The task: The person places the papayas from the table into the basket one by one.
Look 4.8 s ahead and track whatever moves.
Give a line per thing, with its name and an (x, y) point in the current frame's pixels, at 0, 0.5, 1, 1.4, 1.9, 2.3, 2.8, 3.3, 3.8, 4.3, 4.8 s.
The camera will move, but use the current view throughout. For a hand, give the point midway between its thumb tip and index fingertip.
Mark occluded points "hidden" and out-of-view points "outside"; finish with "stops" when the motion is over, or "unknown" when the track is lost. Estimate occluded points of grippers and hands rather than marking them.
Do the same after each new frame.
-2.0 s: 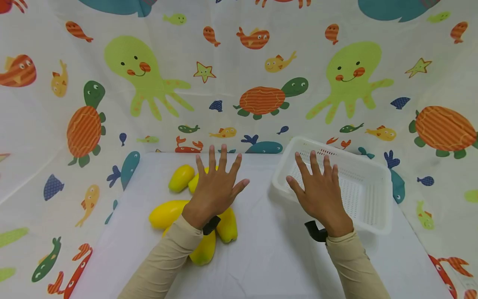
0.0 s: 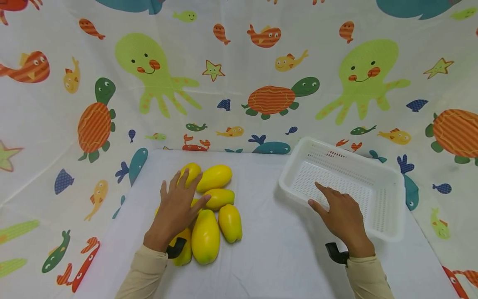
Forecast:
white plastic basket: (344, 189) (344, 189) (344, 189) (344, 189) (344, 189) (341, 190) (337, 191) (333, 193) (329, 195) (324, 198) (322, 201)
left hand: (201, 187) (191, 192) (182, 199) (179, 201) (177, 203) (177, 205) unknown
right hand: (310, 195) (311, 197) (311, 203) (309, 206) (308, 205) (307, 206) (304, 209) (299, 211) (295, 215) (291, 220) (288, 226)

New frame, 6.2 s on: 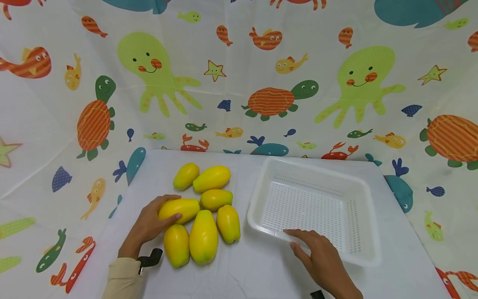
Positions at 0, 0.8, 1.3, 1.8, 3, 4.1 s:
white plastic basket: (314, 210) (314, 212) (314, 212) (314, 212) (313, 214) (304, 213)
right hand: (283, 240) (339, 211) (363, 206) (366, 210) (359, 210) (352, 205)

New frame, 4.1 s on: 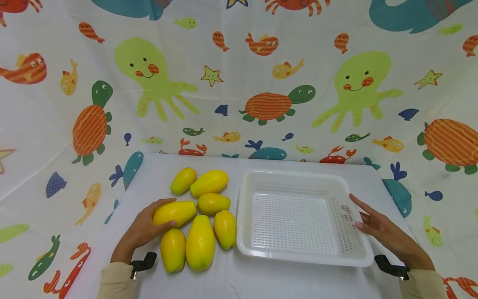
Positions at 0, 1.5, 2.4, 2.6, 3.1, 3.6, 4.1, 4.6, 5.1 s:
long yellow papaya: (175, 214) (205, 184) (244, 178) (251, 178) (270, 180) (272, 186) (269, 189) (269, 192) (269, 195)
left hand: (171, 211) (199, 183) (241, 177) (249, 176) (267, 179) (270, 186) (267, 189) (268, 190) (268, 193)

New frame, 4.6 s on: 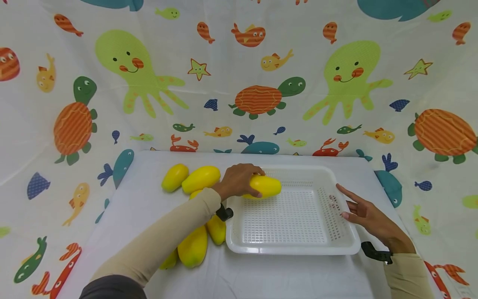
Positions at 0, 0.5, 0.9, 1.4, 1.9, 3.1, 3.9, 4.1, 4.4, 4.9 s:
large plump yellow papaya: (202, 179) (202, 179) (202, 179) (202, 179) (202, 179) (202, 178) (204, 176) (205, 172) (211, 169) (232, 178)
left hand: (259, 186) (260, 188) (260, 191) (261, 188) (240, 170) (203, 174) (205, 172) (206, 169) (213, 167) (236, 177)

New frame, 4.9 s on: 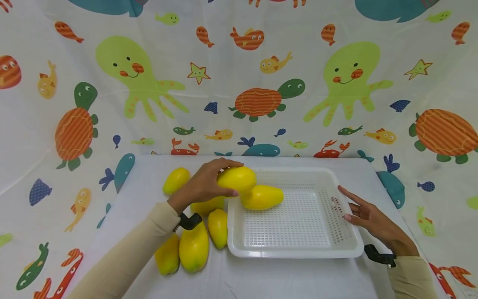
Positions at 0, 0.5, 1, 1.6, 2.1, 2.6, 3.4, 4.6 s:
large plump yellow papaya: (233, 180) (259, 198) (268, 206) (263, 209) (263, 214) (263, 217) (269, 218) (269, 218)
left hand: (237, 180) (264, 196) (271, 206) (266, 210) (267, 216) (269, 218) (255, 204) (205, 201)

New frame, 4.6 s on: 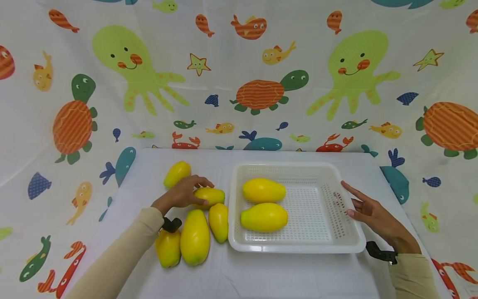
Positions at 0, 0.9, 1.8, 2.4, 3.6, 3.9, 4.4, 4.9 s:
small green-tipped yellow papaya: (208, 198) (211, 182) (258, 216) (264, 225) (260, 231) stops
left hand: (206, 196) (207, 181) (257, 216) (261, 228) (250, 218) (232, 200) (194, 172) (181, 168)

